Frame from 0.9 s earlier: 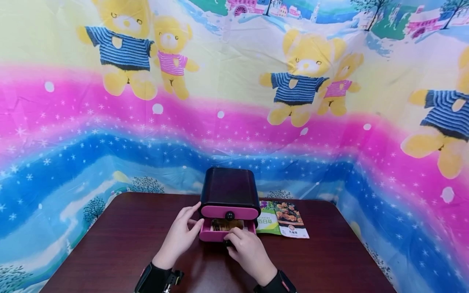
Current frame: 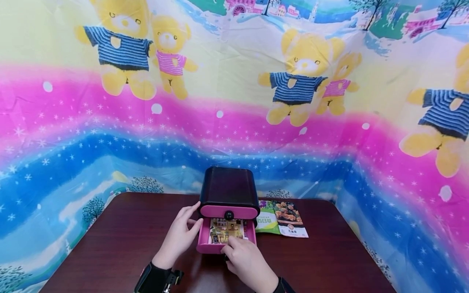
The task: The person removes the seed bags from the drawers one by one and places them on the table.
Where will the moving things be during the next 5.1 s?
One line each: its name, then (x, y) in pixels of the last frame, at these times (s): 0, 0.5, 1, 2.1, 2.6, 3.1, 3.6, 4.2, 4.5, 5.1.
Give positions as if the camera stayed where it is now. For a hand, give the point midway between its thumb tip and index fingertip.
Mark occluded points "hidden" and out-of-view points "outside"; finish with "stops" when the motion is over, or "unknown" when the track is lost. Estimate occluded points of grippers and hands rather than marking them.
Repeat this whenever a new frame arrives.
right hand: (225, 258) (224, 264) (224, 272) (236, 248) (234, 248) (234, 252) (237, 246) (236, 248) (236, 248) (234, 253)

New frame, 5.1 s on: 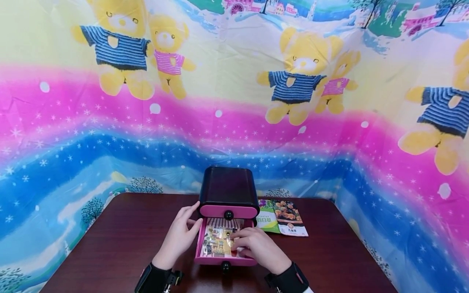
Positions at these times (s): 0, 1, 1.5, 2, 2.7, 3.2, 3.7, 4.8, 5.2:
seed packet with striped awning picture: (222, 238) (222, 238) (223, 233) (234, 225) (274, 207) (290, 203) (307, 199) (320, 217) (316, 220)
right hand: (234, 253) (232, 251) (238, 240) (249, 226) (293, 205) (311, 201) (327, 201) (334, 224) (333, 233)

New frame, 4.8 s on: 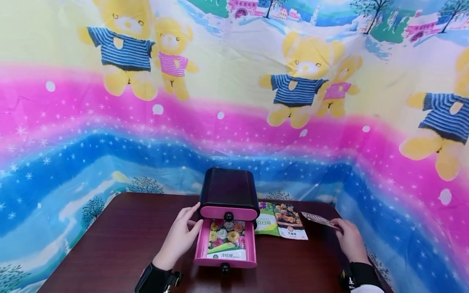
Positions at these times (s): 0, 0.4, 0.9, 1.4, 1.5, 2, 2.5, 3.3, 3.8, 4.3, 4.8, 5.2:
right hand: (334, 227) (333, 237) (331, 241) (328, 240) (327, 239) (324, 239) (323, 237) (273, 227) (242, 250) (238, 249) (233, 250) (233, 253)

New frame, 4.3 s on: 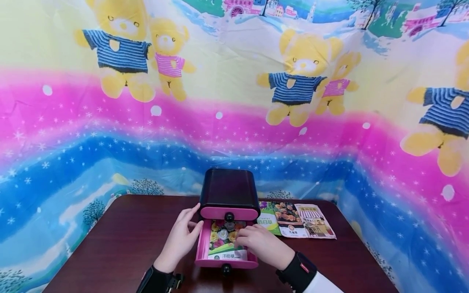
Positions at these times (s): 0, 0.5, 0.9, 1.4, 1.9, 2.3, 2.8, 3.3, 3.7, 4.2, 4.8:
seed packet with multicolored flowers: (227, 241) (227, 241) (225, 240) (221, 240) (220, 240) (220, 240) (223, 240) (227, 233) (240, 227) (264, 218) (294, 219)
right hand: (238, 250) (234, 250) (233, 253) (230, 253) (232, 253) (233, 251) (236, 247) (243, 237) (255, 228) (285, 219) (310, 223)

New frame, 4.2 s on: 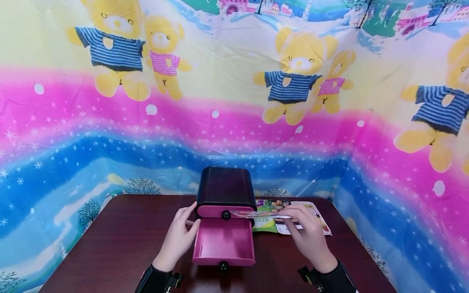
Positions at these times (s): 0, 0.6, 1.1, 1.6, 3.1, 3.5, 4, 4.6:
seed packet with multicolored flowers: (261, 216) (291, 216) (281, 239) (274, 250) (270, 259) stops
left hand: (198, 212) (198, 212) (198, 212) (198, 212) (198, 212) (199, 213) (198, 226) (198, 244)
right hand: (281, 217) (306, 220) (297, 242) (291, 259) (283, 276) (275, 253) (256, 246) (251, 253)

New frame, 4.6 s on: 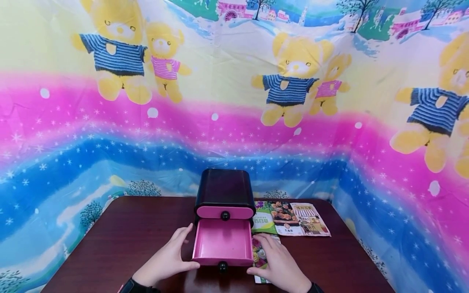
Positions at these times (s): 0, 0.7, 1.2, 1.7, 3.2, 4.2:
pink drawer with black knob: (224, 245) (223, 245) (223, 242) (224, 239) (225, 232) (224, 226)
left hand: (197, 244) (197, 243) (197, 239) (198, 235) (199, 219) (200, 216)
right hand: (250, 253) (250, 246) (251, 241) (252, 235) (251, 218) (251, 215)

